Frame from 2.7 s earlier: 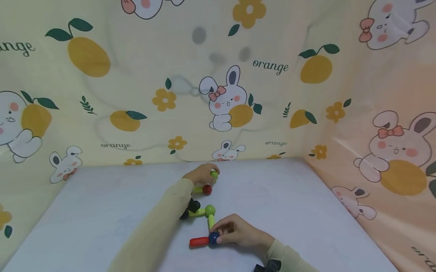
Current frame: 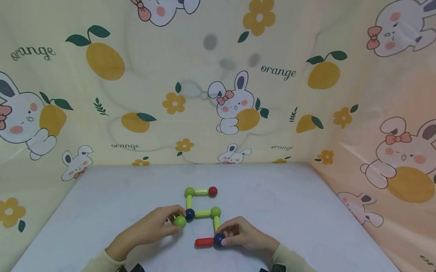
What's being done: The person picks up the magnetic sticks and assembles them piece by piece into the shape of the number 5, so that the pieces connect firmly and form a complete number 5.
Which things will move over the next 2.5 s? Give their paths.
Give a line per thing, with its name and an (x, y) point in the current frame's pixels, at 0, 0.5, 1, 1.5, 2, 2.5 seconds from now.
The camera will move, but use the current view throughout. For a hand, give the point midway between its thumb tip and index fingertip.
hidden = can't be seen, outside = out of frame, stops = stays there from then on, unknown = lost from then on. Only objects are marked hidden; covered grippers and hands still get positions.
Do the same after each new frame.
green magnetic ball: (180, 222) (183, 235) (187, 242) stops
left hand: (189, 224) (191, 237) (194, 244) stops

